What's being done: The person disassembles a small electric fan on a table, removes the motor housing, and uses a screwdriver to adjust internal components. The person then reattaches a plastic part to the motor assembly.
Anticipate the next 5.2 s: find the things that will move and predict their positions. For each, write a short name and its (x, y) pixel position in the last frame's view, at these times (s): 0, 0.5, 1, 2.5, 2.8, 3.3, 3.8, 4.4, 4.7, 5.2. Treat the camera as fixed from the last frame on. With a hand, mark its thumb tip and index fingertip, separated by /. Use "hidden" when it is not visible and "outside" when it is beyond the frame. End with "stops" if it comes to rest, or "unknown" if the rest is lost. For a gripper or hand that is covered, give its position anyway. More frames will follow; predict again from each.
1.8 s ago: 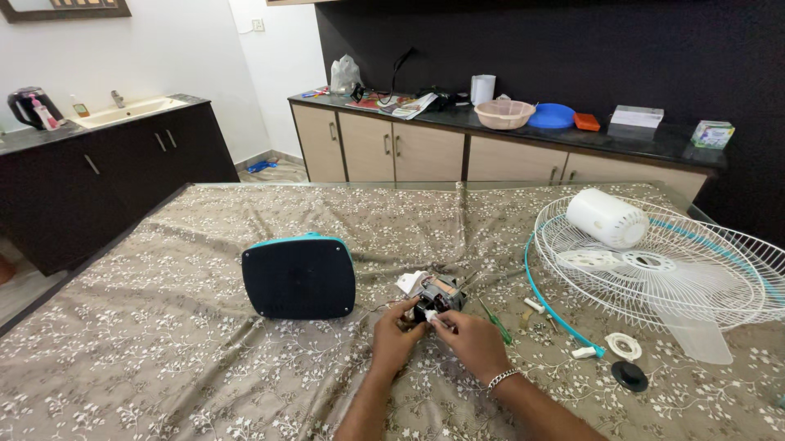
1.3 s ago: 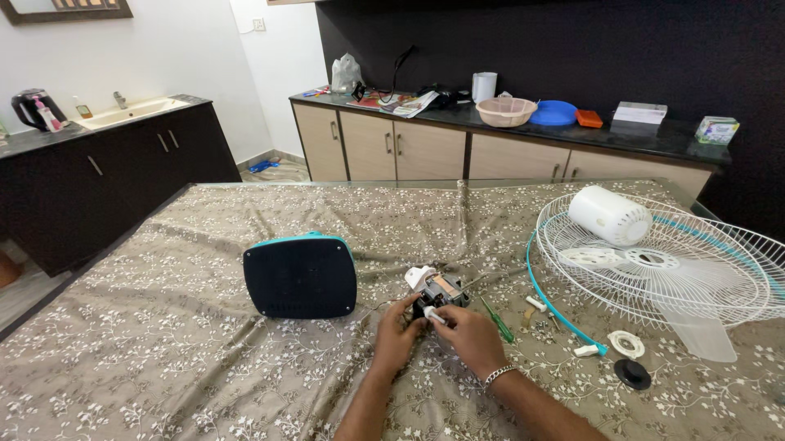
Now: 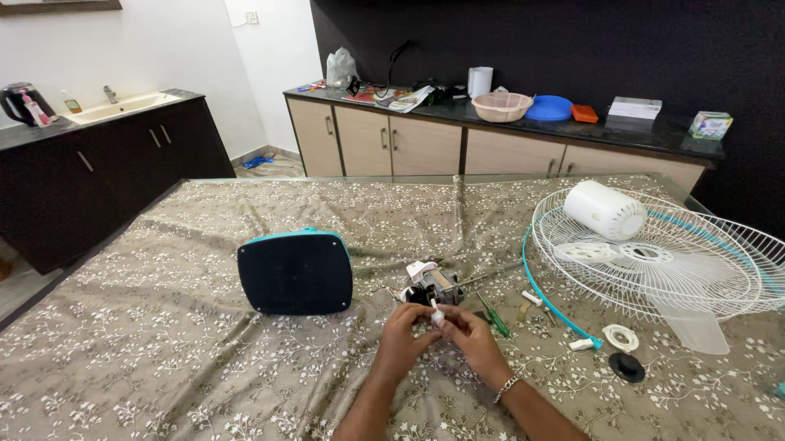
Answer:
left hand: (442, 336)/(437, 316) (440, 334)/(438, 313) (417, 320)/(406, 286) (425, 328)/(423, 301) (424, 326)/(421, 297) (437, 325)/(420, 297) (437, 307)/(418, 299) (436, 304)/(418, 296) (438, 301)/(417, 292) (444, 305)/(420, 293)
right hand: (441, 324)/(437, 308) (442, 335)/(439, 307) (443, 329)/(441, 307) (441, 323)/(445, 312) (443, 323)/(439, 312) (448, 310)/(451, 308) (513, 295)/(518, 295) (476, 330)/(471, 311) (477, 333)/(476, 316) (473, 335)/(477, 307)

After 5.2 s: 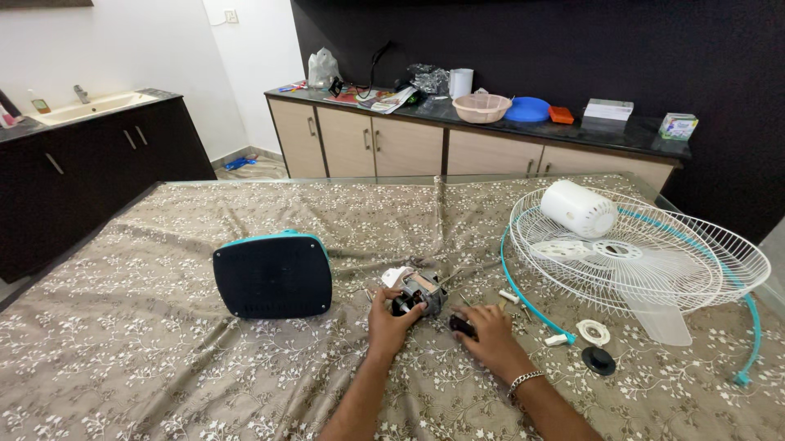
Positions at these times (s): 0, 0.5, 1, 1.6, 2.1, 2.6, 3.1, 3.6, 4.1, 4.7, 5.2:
metal fan motor assembly: (420, 292) (436, 296) stops
small black plastic gearbox cover: (461, 326) (455, 313) (451, 312) (431, 322) (423, 315) (420, 307) (420, 307) (414, 307) stops
left hand: (423, 306)/(399, 294) (439, 311)/(417, 297) (434, 315)/(413, 293) (426, 336)/(424, 316) (417, 325)/(418, 311) (420, 320)/(416, 300) (421, 317)/(419, 299) stops
right hand: (452, 334)/(455, 306) (462, 320)/(462, 313) (458, 318)/(462, 312) (444, 334)/(443, 326) (440, 340)/(438, 321) (442, 339)/(446, 325) (442, 340)/(446, 328) (471, 312)/(474, 305) (525, 309)/(519, 305) (523, 310)/(518, 305) (528, 315)/(518, 311)

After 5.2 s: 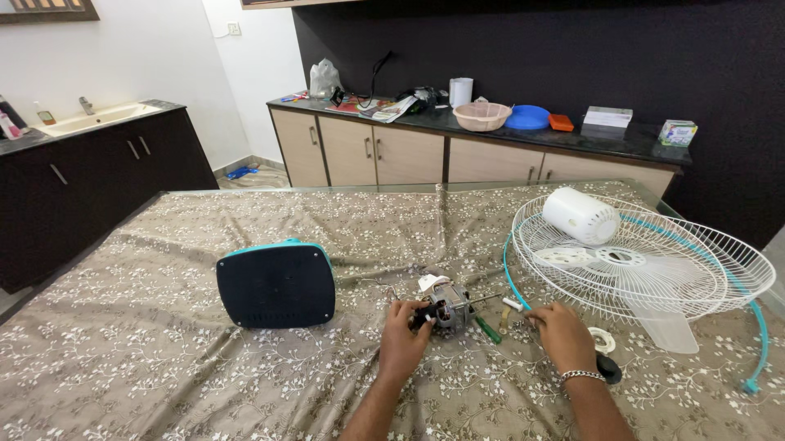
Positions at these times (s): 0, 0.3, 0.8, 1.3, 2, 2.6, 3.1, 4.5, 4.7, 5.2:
right hand: (536, 325)/(525, 320) (542, 330)/(526, 319) (523, 328)/(521, 322) (521, 328)/(524, 322) (473, 326)/(474, 321) (486, 305)/(479, 306) (520, 315)/(520, 312) (529, 315)/(527, 311) (522, 324)/(524, 321) (521, 330)/(519, 323)

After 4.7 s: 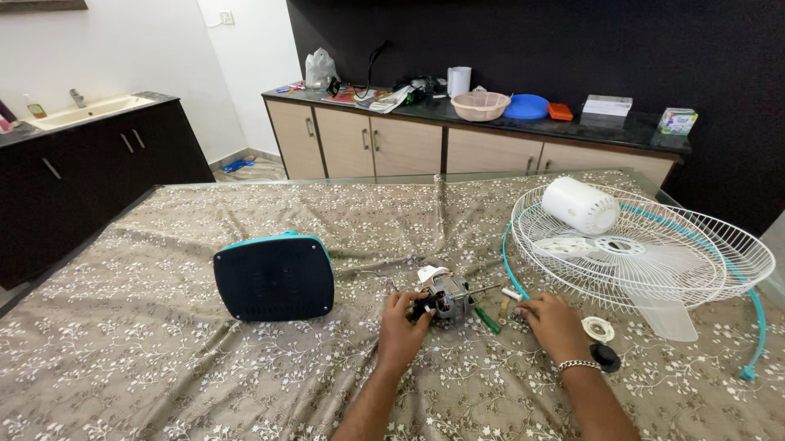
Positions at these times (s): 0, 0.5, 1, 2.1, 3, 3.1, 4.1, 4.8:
green-handled screwdriver: (486, 318) (486, 318) (486, 318) hidden hidden hidden (481, 314) (465, 321)
small metal screw: hidden hidden (511, 314) (447, 305) (434, 298) (434, 297) hidden hidden
right hand: (519, 313)/(521, 310) (518, 318)/(516, 312) (512, 319)/(514, 314) (458, 315)/(454, 308) (437, 301)/(446, 299) (437, 302)/(450, 303) (478, 321)/(488, 314) (453, 324)/(463, 318)

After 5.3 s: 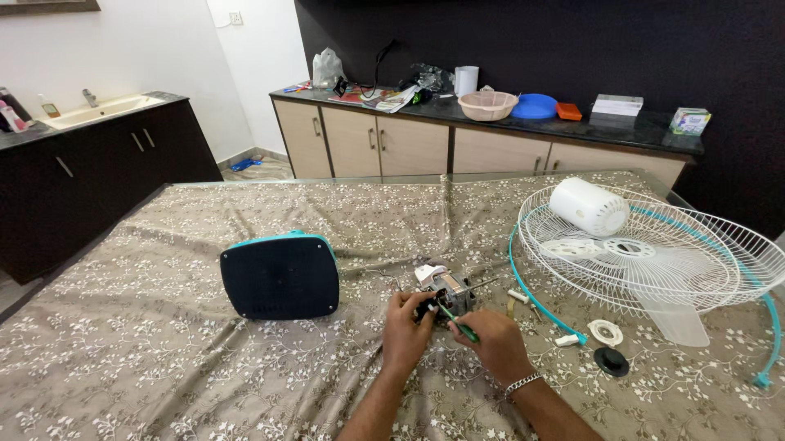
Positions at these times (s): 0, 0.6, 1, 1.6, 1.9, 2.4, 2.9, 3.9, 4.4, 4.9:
right hand: (451, 330)/(460, 324) (453, 327)/(462, 322) (452, 325)/(466, 320) (461, 315)/(472, 307) (451, 322)/(465, 321) (455, 323)/(467, 314) (452, 320)/(465, 316) (452, 324)/(465, 320) (454, 317)/(468, 316) (452, 319)/(468, 325)

